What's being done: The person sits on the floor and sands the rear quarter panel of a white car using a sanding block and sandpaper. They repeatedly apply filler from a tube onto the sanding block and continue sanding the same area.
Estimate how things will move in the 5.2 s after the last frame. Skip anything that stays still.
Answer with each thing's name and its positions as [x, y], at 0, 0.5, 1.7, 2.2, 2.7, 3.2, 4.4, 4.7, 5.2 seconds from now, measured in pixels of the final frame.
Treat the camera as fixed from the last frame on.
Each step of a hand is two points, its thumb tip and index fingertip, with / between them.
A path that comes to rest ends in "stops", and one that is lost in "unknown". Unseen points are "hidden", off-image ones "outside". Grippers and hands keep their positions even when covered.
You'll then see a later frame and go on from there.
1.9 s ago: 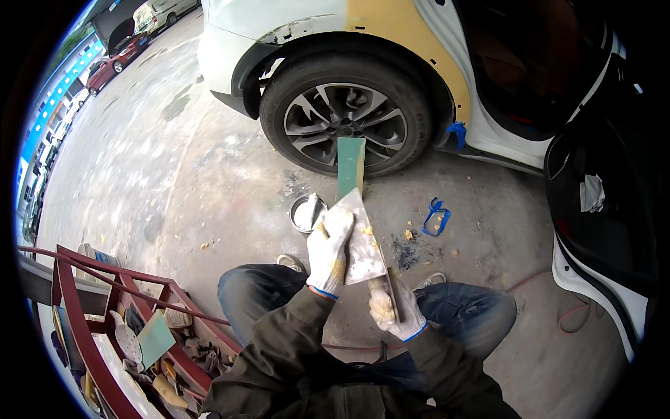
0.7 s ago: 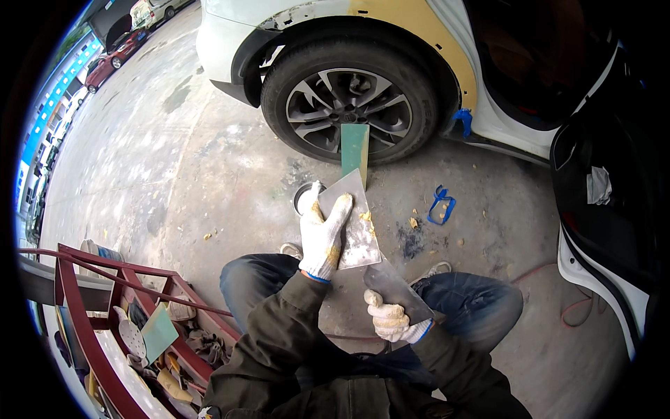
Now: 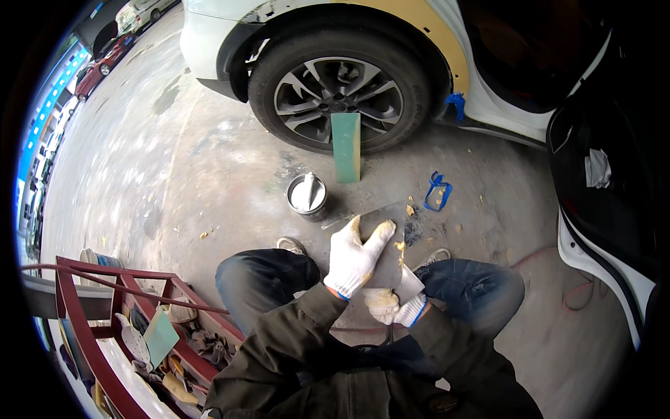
metal filler scraper blade: [377, 244] [353, 234] [339, 208] [365, 231] [369, 277] [359, 227] [375, 256] [355, 217] [372, 226]
metal filler scraper blade: [409, 286] [413, 224] [399, 249] [394, 250] [394, 246] [403, 235] [384, 221] [365, 230] [377, 236]
left hand: [390, 227]/[382, 221] [340, 212]/[340, 211] [310, 207]/[318, 199] [375, 245]/[366, 220] [378, 258]/[370, 261] [363, 209]/[370, 218] [375, 241]/[374, 242] [360, 234]/[356, 223] [371, 249]/[365, 243]
right hand: [384, 259]/[370, 278] [432, 224]/[424, 219] [414, 240]/[404, 241] [398, 241]/[395, 239] [395, 238]/[396, 232] [401, 245]/[399, 242] [404, 221]/[396, 229] [366, 249]/[374, 224] [370, 256]/[381, 234]

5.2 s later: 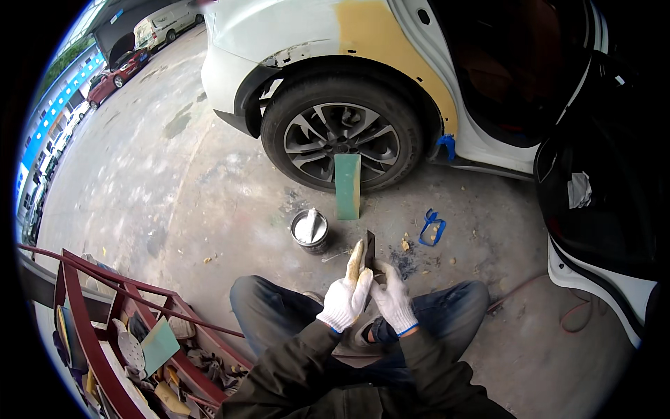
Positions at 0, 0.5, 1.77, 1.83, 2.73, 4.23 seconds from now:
metal filler scraper blade: [368, 255] [371, 264] [357, 278] [355, 279] [345, 284] [341, 294]
metal filler scraper blade: [374, 264] [378, 266] [379, 285] [378, 287] [371, 286] [351, 268]
left hand: [367, 274]/[362, 269] [360, 272]/[357, 258] [362, 291]/[356, 273] [361, 293]/[355, 276] [357, 288]/[348, 278] [332, 293]/[338, 269]
right hand: [367, 281]/[377, 263] [372, 282]/[374, 270] [374, 283]/[375, 283] [372, 285]/[374, 284] [364, 285]/[367, 283] [353, 274]/[354, 263]

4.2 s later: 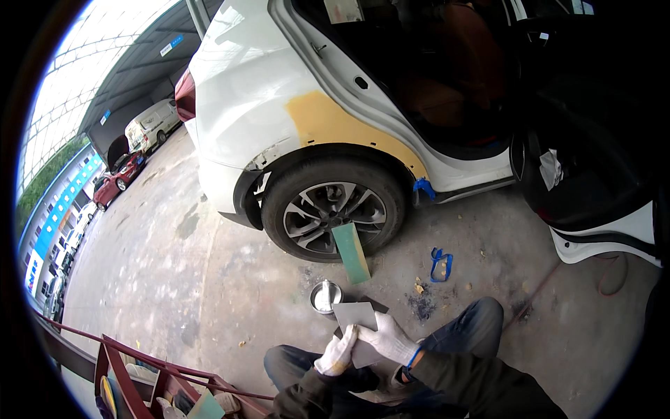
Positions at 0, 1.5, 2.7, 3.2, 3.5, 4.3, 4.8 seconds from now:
metal filler scraper blade: [361, 346] [287, 322] [277, 326] [275, 323] [278, 325] [284, 330] [328, 310]
metal filler scraper blade: [356, 319] [383, 173] [344, 149] [335, 136] [326, 128] [357, 275] [389, 275]
left hand: [353, 347]/[353, 325] [287, 318]/[282, 310] [278, 327]/[273, 319] [277, 323]/[271, 321] [272, 322]/[269, 324] [281, 327]/[288, 324] [318, 309]/[321, 304]
right hand: [357, 324]/[358, 315] [391, 164]/[382, 166] [355, 137]/[351, 138] [349, 124]/[345, 130] [341, 116]/[337, 122] [361, 264]/[362, 275] [396, 268]/[394, 274]

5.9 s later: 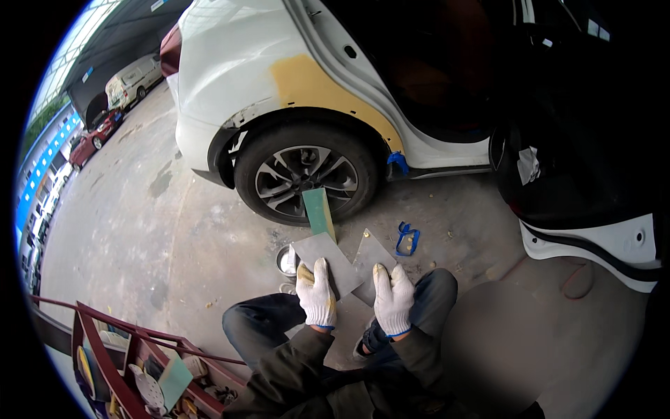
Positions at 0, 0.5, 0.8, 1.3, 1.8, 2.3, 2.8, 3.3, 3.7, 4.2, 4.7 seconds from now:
metal filler scraper blade: [328, 266] [324, 271] [321, 271] [330, 262] [329, 244] [282, 225] [251, 197] [246, 195] [242, 199] [251, 196] [255, 198]
metal filler scraper blade: [373, 266] [360, 287] [360, 289] [374, 293] [351, 249] [387, 176] [383, 168] [388, 165] [384, 166] [387, 173] [396, 179]
left hand: [319, 261]/[321, 258] [318, 268]/[319, 264] [313, 267]/[315, 264] [336, 264]/[329, 262] [336, 247]/[332, 240] [288, 224]/[281, 225] [257, 196]/[252, 197] [251, 193]/[245, 195] [247, 195]/[240, 196] [255, 191]/[249, 193] [259, 195]/[255, 199]
right hand: [376, 269]/[379, 278] [364, 301]/[366, 290] [371, 299]/[368, 289] [384, 284]/[383, 293] [355, 244]/[353, 244] [394, 176]/[394, 179] [392, 166]/[394, 170] [393, 161]/[395, 166] [393, 164]/[392, 169] [397, 172]/[396, 177] [405, 173]/[400, 176]

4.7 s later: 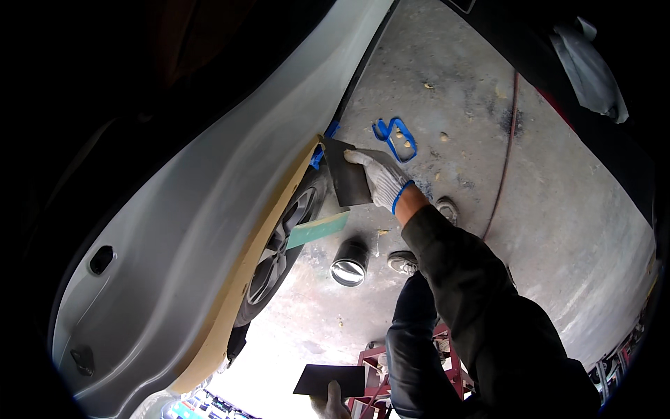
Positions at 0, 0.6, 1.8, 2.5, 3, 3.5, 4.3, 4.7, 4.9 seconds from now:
metal filler scraper blade: [331, 380] [348, 369] [339, 376] [303, 394] [317, 393] [330, 384] [328, 380] stops
metal filler scraper blade: [348, 173] [383, 244] [362, 357] [378, 364] [345, 383] [257, 317] [249, 313] [234, 337] [253, 309]
left hand: [331, 380]/[325, 372] [349, 372]/[347, 365] [345, 378]/[343, 368] [306, 399]/[303, 389] [331, 392]/[325, 381] [335, 388]/[337, 383] [330, 385]/[331, 377] stops
right hand: [348, 152]/[343, 156] [389, 231]/[383, 225] [370, 364]/[358, 354] [378, 356]/[376, 353] [340, 372]/[341, 366] [278, 327]/[251, 323] [275, 337]/[245, 325] [261, 355]/[226, 346] [285, 327]/[245, 316]

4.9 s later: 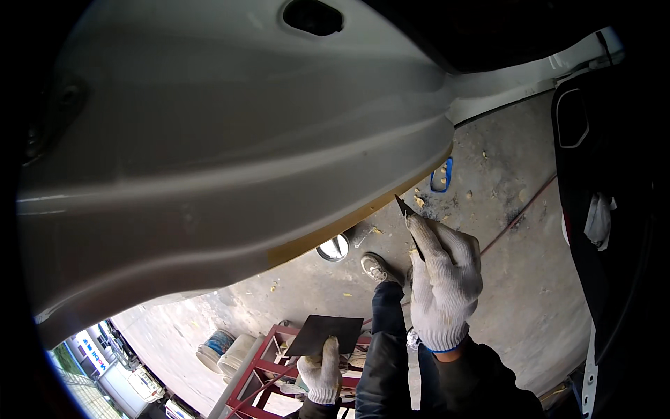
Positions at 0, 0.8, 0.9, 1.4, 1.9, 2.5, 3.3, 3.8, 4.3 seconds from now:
metal filler scraper blade: [408, 222] [378, 229] [405, 238] [419, 202] [426, 207] [399, 216] [410, 207] [371, 237] [409, 211]
right hand: [419, 253]/[417, 223] [386, 269]/[386, 235] [402, 269]/[397, 244] [408, 243]/[394, 229] [407, 249]/[404, 233] [378, 263]/[375, 250] [415, 247]/[414, 215] [371, 291]/[359, 249] [417, 251]/[416, 216]

